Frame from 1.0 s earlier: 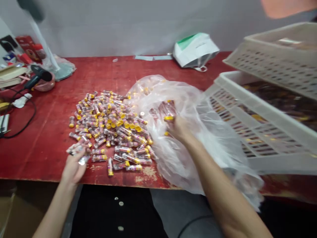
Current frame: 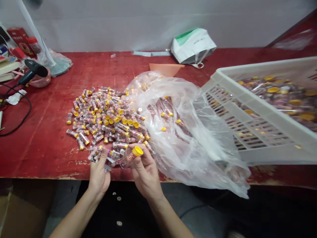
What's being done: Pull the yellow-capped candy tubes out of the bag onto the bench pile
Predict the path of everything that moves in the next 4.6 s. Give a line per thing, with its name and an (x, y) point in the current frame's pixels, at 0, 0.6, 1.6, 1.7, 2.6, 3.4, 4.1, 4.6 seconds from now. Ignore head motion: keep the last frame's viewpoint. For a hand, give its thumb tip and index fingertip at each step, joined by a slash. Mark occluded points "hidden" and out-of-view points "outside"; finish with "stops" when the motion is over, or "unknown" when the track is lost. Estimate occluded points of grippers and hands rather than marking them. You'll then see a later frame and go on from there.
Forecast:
bunch of small printed packets: (100, 157) (103, 160) (105, 159) (105, 159) (103, 159) (104, 160) (110, 160) (109, 162)
yellow-capped candy tube: (132, 156) (140, 162) (126, 171) (124, 170) (127, 172) (129, 170) (124, 175) (137, 165)
left hand: (108, 148)/(104, 151) (112, 148)/(107, 151) (117, 154)/(115, 153) (118, 154)/(115, 154) (115, 150)/(112, 148) (113, 148)/(112, 149) (120, 152)/(120, 150) (116, 149)/(115, 149)
right hand: (135, 156)/(131, 146) (139, 165)/(147, 158) (135, 177)/(128, 163) (133, 178)/(125, 164) (136, 178)/(130, 168) (138, 175)/(131, 166) (134, 176)/(124, 169) (147, 169)/(140, 161)

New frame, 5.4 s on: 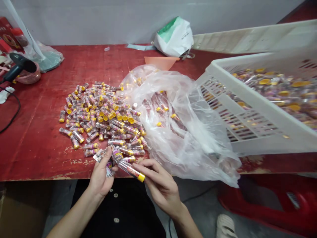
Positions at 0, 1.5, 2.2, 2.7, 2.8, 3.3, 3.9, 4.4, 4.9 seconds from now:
bunch of small printed packets: (104, 159) (97, 158) (93, 150) (91, 144) (99, 147) (109, 155) (105, 154) stops
yellow-capped candy tube: (131, 171) (110, 153) hidden hidden hidden hidden hidden hidden hidden
yellow-capped candy tube: hidden hidden hidden (165, 94) (161, 104) (141, 154) (146, 153) (139, 159) (136, 166)
left hand: (112, 148)/(112, 147) (110, 153)/(102, 142) unknown
right hand: (145, 174)/(134, 165) (120, 157)/(117, 157) (165, 135)/(160, 130) (160, 98)/(162, 96) (150, 114)/(154, 111) (130, 148)/(126, 145) (148, 154)/(144, 145) (140, 163)/(145, 154) (143, 174)/(142, 163)

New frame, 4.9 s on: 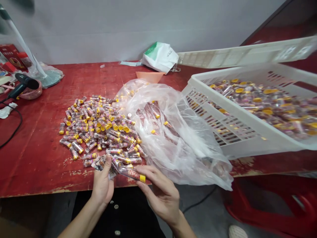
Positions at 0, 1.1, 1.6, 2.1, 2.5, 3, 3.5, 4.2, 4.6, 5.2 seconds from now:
bunch of small printed packets: (103, 165) (104, 165) (88, 163) (60, 151) (103, 161) (99, 163) (102, 166) stops
yellow-capped candy tube: (132, 174) (120, 168) (99, 159) (71, 138) hidden hidden hidden hidden hidden hidden
yellow-capped candy tube: hidden hidden hidden (165, 119) (129, 154) (123, 159) (132, 159) (128, 167) (128, 170) (130, 175)
left hand: (113, 156)/(108, 151) (117, 164)/(115, 158) (98, 158)/(93, 156) (74, 149)/(74, 143) (104, 150)/(106, 149) (106, 153)/(103, 150) (107, 154)/(107, 153) (108, 155)/(106, 153) (109, 155)/(108, 153) (111, 158)/(107, 151)
right hand: (139, 182)/(137, 170) (130, 178)/(124, 166) (108, 166)/(104, 160) (168, 117)/(168, 117) (127, 147)/(128, 146) (111, 156)/(113, 161) (131, 162)/(130, 153) (134, 173)/(136, 166) (134, 179)/(136, 170) (140, 183)/(136, 178)

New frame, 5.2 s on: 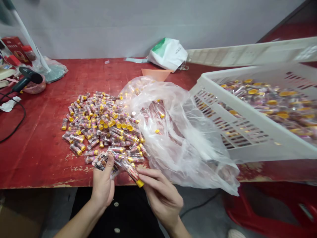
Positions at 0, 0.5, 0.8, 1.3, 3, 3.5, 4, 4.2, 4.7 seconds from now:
bunch of small printed packets: (104, 163) (106, 164) (105, 163) (108, 163) (100, 160) (95, 163) (98, 165) (97, 165) (97, 167)
yellow-capped candy tube: hidden hidden hidden hidden (159, 108) (123, 156) (122, 164) (119, 170) (111, 167)
left hand: (113, 155)/(110, 148) (115, 154)/(116, 155) (114, 153)/(114, 153) (121, 160)/(121, 156) (106, 151)/(103, 151) (102, 154)/(102, 152) (106, 156)/(105, 154) (106, 160)/(106, 159) (110, 168)/(111, 166)
right hand: (143, 182)/(139, 177) (138, 185)/(133, 178) (140, 182)/(135, 176) (136, 184)/(130, 168) (145, 113)/(149, 114) (117, 157)/(115, 151) (130, 174)/(120, 164) (133, 181)/(122, 165) (121, 173)/(113, 165)

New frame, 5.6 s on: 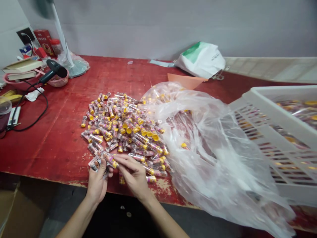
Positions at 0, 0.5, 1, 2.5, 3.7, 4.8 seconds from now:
bunch of small printed packets: (98, 163) (93, 164) (120, 168) (130, 177) (117, 171) (96, 161)
yellow-capped candy tube: hidden hidden hidden (170, 176) (133, 171) hidden
left hand: (107, 158)/(106, 159) (99, 158)/(100, 153) (131, 166)/(124, 159) (136, 164)/(133, 163) (134, 171)/(124, 159) (103, 154)/(102, 148)
right hand: (119, 162)/(113, 157) (178, 123)/(174, 118) (183, 103)/(186, 101) (167, 178)/(173, 167) (146, 179)/(144, 175) (182, 142)/(176, 136)

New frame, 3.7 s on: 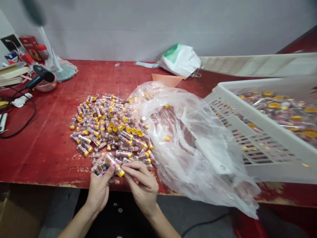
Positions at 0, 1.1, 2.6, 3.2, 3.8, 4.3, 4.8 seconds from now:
bunch of small printed packets: (101, 167) (84, 161) (108, 171) (107, 167) (102, 163) (83, 161) (103, 156)
yellow-capped candy tube: hidden hidden (140, 170) (127, 174) (114, 162) (116, 123) hidden
left hand: (115, 165)/(108, 156) (90, 154)/(90, 148) (114, 157)/(113, 155) (121, 165)/(114, 158) (115, 161)/(110, 157) (90, 153)/(88, 147) (108, 148)/(107, 146)
right hand: (126, 172)/(121, 167) (160, 135)/(155, 131) (141, 175)/(142, 163) (136, 181)/(129, 170) (123, 167)/(120, 165) (121, 125)/(117, 120) (153, 110)/(155, 109)

